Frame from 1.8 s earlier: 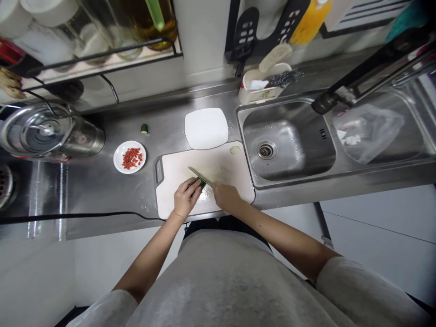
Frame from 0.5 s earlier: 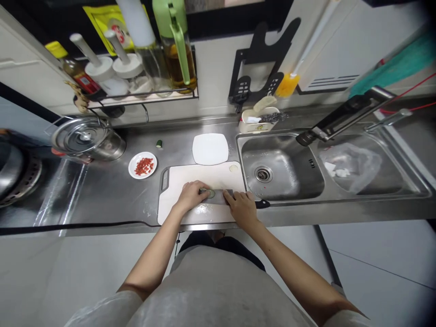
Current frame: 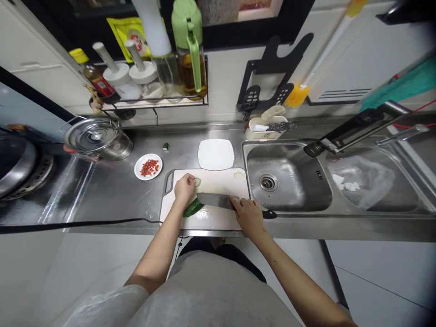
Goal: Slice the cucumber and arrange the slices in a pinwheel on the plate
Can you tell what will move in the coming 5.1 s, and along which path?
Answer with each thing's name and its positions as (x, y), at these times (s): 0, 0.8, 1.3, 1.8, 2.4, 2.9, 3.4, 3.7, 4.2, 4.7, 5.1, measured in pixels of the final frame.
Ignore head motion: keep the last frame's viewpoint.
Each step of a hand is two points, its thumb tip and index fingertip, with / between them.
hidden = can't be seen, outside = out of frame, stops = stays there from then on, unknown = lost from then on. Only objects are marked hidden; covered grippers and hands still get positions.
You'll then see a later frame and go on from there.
kitchen knife with black handle: (225, 202) (225, 201) (218, 198) (213, 200) (211, 202) (210, 201) (210, 200) (211, 201) (211, 200) (211, 200) (218, 197)
long dark green cucumber: (194, 208) (194, 208) (199, 204) stops
left hand: (194, 181)/(195, 180) (188, 177)/(190, 173) (198, 200)/(201, 196) (201, 201)/(204, 197) (201, 201)/(203, 199) (201, 201)/(203, 200) (202, 202)/(204, 200) stops
right hand: (237, 206)/(232, 198) (237, 209)/(234, 202) (226, 209)/(226, 208) (222, 215)/(221, 212) (222, 217)/(220, 216) (221, 215)/(218, 215) (220, 213)/(217, 213) (221, 213)/(217, 214) (222, 213)/(217, 212) (221, 212)/(218, 211) (224, 209)/(225, 205)

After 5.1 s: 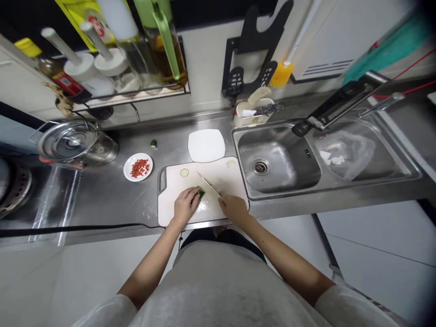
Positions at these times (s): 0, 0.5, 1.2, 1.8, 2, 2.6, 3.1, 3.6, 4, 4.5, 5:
kitchen knife with black handle: (214, 188) (220, 194) (228, 198) (228, 196) (227, 196) (222, 191) (210, 195) stops
thin cucumber slice: hidden (204, 185) (190, 178) (188, 173) stops
left hand: (198, 196)/(200, 189) (204, 188)/(201, 178) (187, 178)/(188, 178) (183, 173)/(182, 169) (183, 172)/(182, 170) (191, 191)/(194, 188) (198, 194)/(200, 191) stops
right hand: (220, 199)/(221, 195) (224, 204)/(224, 190) (237, 209)/(235, 197) (235, 207)/(235, 197) (235, 207)/(235, 197) (229, 200)/(229, 198) (220, 205)/(219, 203) (221, 209)/(220, 208) (222, 209)/(219, 208) stops

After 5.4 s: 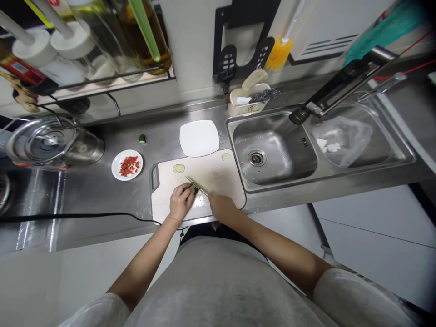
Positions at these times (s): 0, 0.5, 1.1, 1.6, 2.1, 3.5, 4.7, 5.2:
kitchen knife with black handle: (204, 190) (204, 191) (204, 191) (214, 189) (217, 189) (222, 187) (205, 193) (206, 194)
thin cucumber slice: hidden hidden hidden (200, 181) (201, 184) (183, 169) stops
left hand: (193, 191)/(196, 188) (193, 191)/(195, 187) (193, 192)/(195, 188) (192, 186)/(190, 177) (199, 182)/(199, 180) (178, 169)/(179, 167) (191, 190)/(193, 187) (192, 191)/(194, 189)
right hand: (216, 203)/(212, 202) (216, 202)/(212, 201) (215, 202)/(212, 201) (219, 199)/(219, 186) (224, 202)/(222, 188) (233, 196)/(230, 189) (218, 204)/(216, 202) (219, 205)/(216, 204)

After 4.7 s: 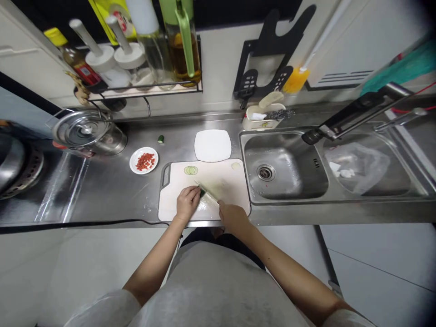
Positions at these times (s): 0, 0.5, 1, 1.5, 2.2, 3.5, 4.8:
kitchen knife with black handle: (212, 196) (212, 197) (212, 196) (211, 195) (210, 195) (210, 191) (223, 195)
left hand: (199, 192)/(201, 189) (199, 192)/(202, 191) (199, 192)/(201, 191) (199, 193)/(201, 191) (199, 192)/(202, 190) (199, 192)/(201, 190) (200, 175)/(201, 175)
right hand: (223, 209)/(221, 207) (223, 210)/(221, 209) (223, 210)/(220, 208) (222, 208)/(219, 207) (221, 206)/(217, 206) (218, 202)/(216, 202) (231, 208)/(229, 194)

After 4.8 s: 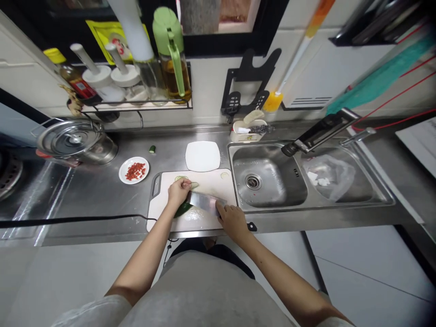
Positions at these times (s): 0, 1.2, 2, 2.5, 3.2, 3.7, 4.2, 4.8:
kitchen knife with black handle: (212, 203) (217, 203) (203, 206) (202, 207) (200, 205) stops
left hand: (190, 184)/(190, 184) (180, 178)/(181, 176) (188, 202)/(191, 199) stops
right hand: (220, 216)/(218, 202) (225, 215)/(224, 206) (211, 216)/(211, 216) (210, 220)/(210, 218) (209, 216)/(207, 217) stops

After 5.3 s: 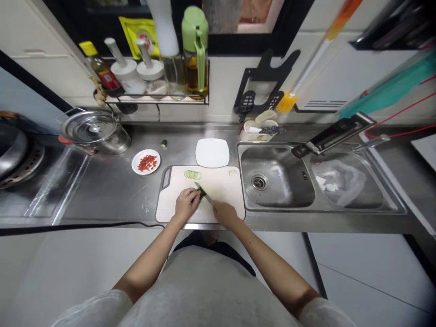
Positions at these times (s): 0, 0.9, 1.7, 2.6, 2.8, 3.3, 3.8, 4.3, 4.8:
kitchen knife with black handle: (208, 198) (222, 199) (233, 204) (223, 199) (214, 199) (211, 200) stops
thin cucumber slice: hidden (205, 188) (201, 176) stops
left hand: (198, 195)/(201, 193) (206, 190)/(206, 185) (198, 174)/(199, 172) (195, 192)/(198, 190) (197, 195)/(199, 192) stops
right hand: (215, 206)/(214, 206) (223, 209)/(224, 197) (238, 215)/(239, 204) (228, 207)/(227, 206) (221, 207)/(221, 208) (217, 211)/(217, 210) (220, 213)/(217, 212) (219, 213)/(216, 212) (217, 210)/(214, 210)

